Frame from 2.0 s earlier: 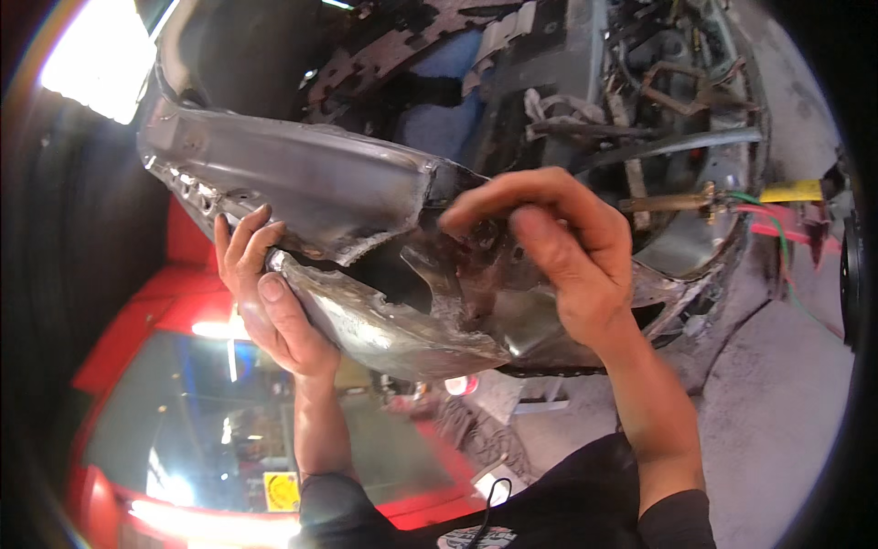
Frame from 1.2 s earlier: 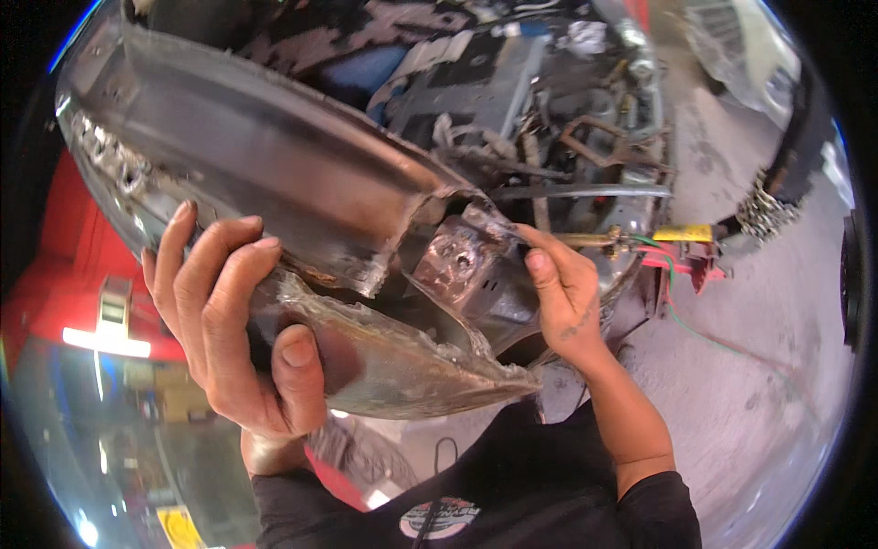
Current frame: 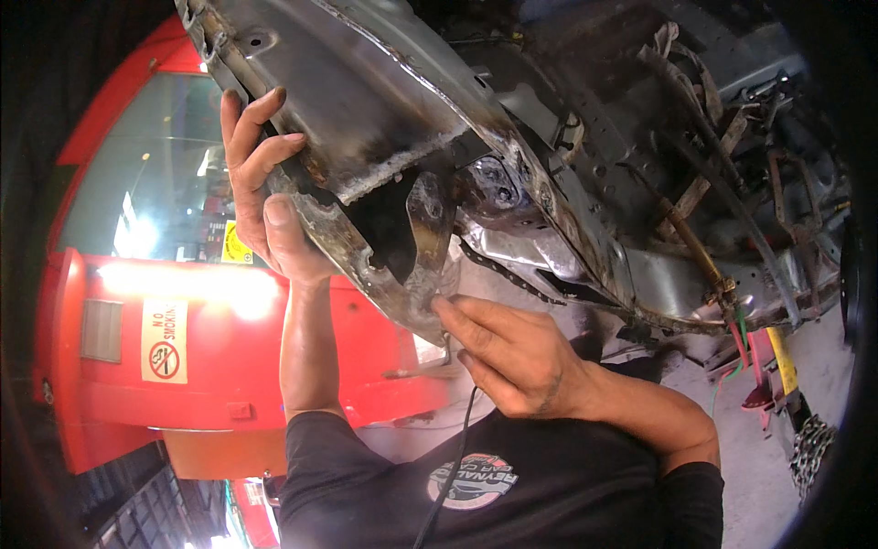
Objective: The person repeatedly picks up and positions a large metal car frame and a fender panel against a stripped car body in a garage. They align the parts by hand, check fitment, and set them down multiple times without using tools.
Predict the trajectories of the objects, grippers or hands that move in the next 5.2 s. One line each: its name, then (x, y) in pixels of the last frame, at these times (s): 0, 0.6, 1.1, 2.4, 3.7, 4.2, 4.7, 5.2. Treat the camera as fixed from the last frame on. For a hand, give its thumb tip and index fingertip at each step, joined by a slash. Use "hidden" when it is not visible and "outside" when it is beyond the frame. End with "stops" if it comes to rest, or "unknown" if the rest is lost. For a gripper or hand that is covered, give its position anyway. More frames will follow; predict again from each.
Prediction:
left hand: (274, 200)/(303, 136) (269, 214)/(294, 136) (266, 203)/(281, 136) (289, 175)/(299, 133) unknown
right hand: (474, 359)/(442, 305) (480, 345)/(446, 307) (476, 335)/(444, 296) unknown

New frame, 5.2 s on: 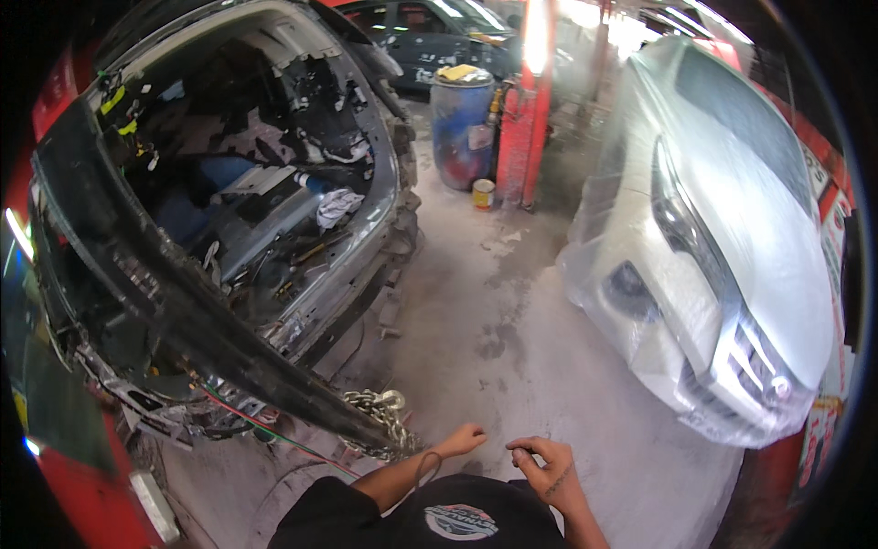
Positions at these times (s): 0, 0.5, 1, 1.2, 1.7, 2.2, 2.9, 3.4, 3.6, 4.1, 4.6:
left hand: (484, 438)/(482, 437) (467, 407)/(465, 413) (448, 329)/(444, 336) (421, 263)/(415, 267) (392, 93)/(391, 74) (386, 82)/(391, 62) (383, 81)/(389, 61) (385, 81)/(390, 60) (387, 81)/(390, 59) (381, 82)/(389, 59) (391, 81)/(390, 59)
right hand: (518, 453)/(511, 448) (553, 275)/(547, 278) (500, 229)/(493, 234) (496, 242)/(490, 248) (489, 292)/(489, 289) (490, 329)/(493, 323) (480, 313)/(485, 316) stops

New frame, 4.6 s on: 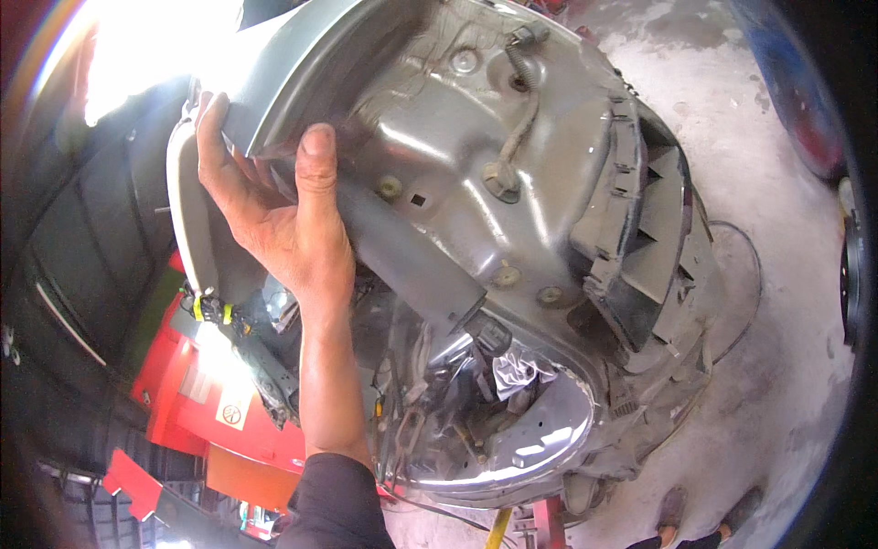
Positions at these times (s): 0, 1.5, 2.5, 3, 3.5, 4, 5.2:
left hand: (333, 127)/(218, 103) (336, 139)/(221, 102) (323, 153)/(247, 81) (388, 256)/(312, 154) outside outside outside
right hand: outside outside outside outside (736, 534)/(739, 524) outside outside

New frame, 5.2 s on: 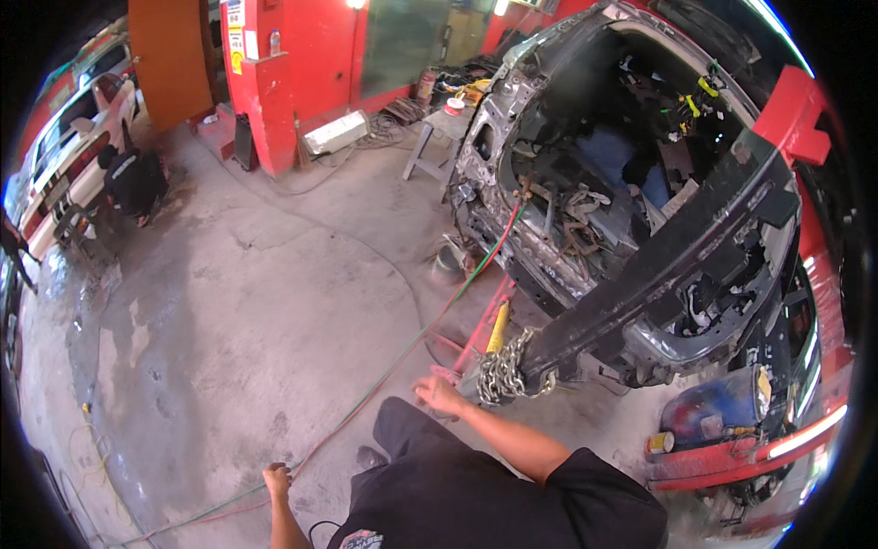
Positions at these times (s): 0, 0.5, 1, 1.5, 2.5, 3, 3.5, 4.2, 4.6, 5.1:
left hand: (286, 470)/(288, 463) (331, 413)/(334, 412) (328, 288)/(328, 291) (375, 265)/(374, 271) (428, 210)/(432, 218) (431, 187)/(435, 191) (386, 151)/(384, 151) (384, 163)/(387, 167) (388, 168)/(392, 172) (392, 170)/(399, 173)
right hand: (420, 390)/(414, 388) (441, 274)/(438, 271) (496, 182)/(503, 180) (502, 174)/(514, 182) (504, 173)/(509, 181) (507, 164)/(513, 175) (505, 162)/(512, 174) stops

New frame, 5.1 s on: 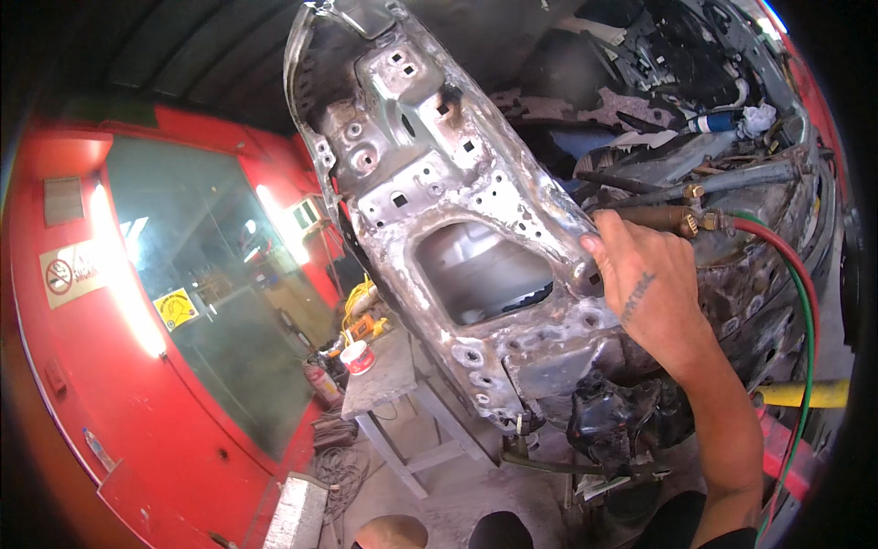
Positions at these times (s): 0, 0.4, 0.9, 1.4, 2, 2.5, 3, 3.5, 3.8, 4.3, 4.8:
left hand: outside outside outside (403, 384)/(397, 362) (429, 283)/(411, 250) (430, 283)/(416, 253) (428, 285)/(416, 255) (416, 280)/(408, 252) (414, 279)/(406, 251) (417, 284)/(408, 253) (430, 288)/(424, 258)

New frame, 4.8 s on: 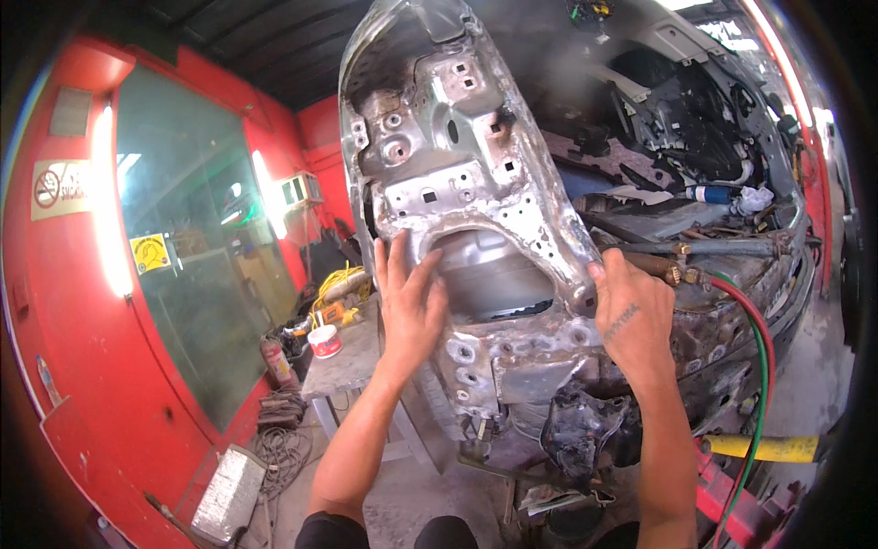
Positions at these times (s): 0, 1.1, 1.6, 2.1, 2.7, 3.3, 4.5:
left hand: (436, 284)/(437, 255) (439, 286)/(430, 247) (416, 278)/(370, 248) (417, 277)/(379, 251) (418, 279)/(378, 253) (417, 280)/(379, 253) (411, 277)/(378, 252)

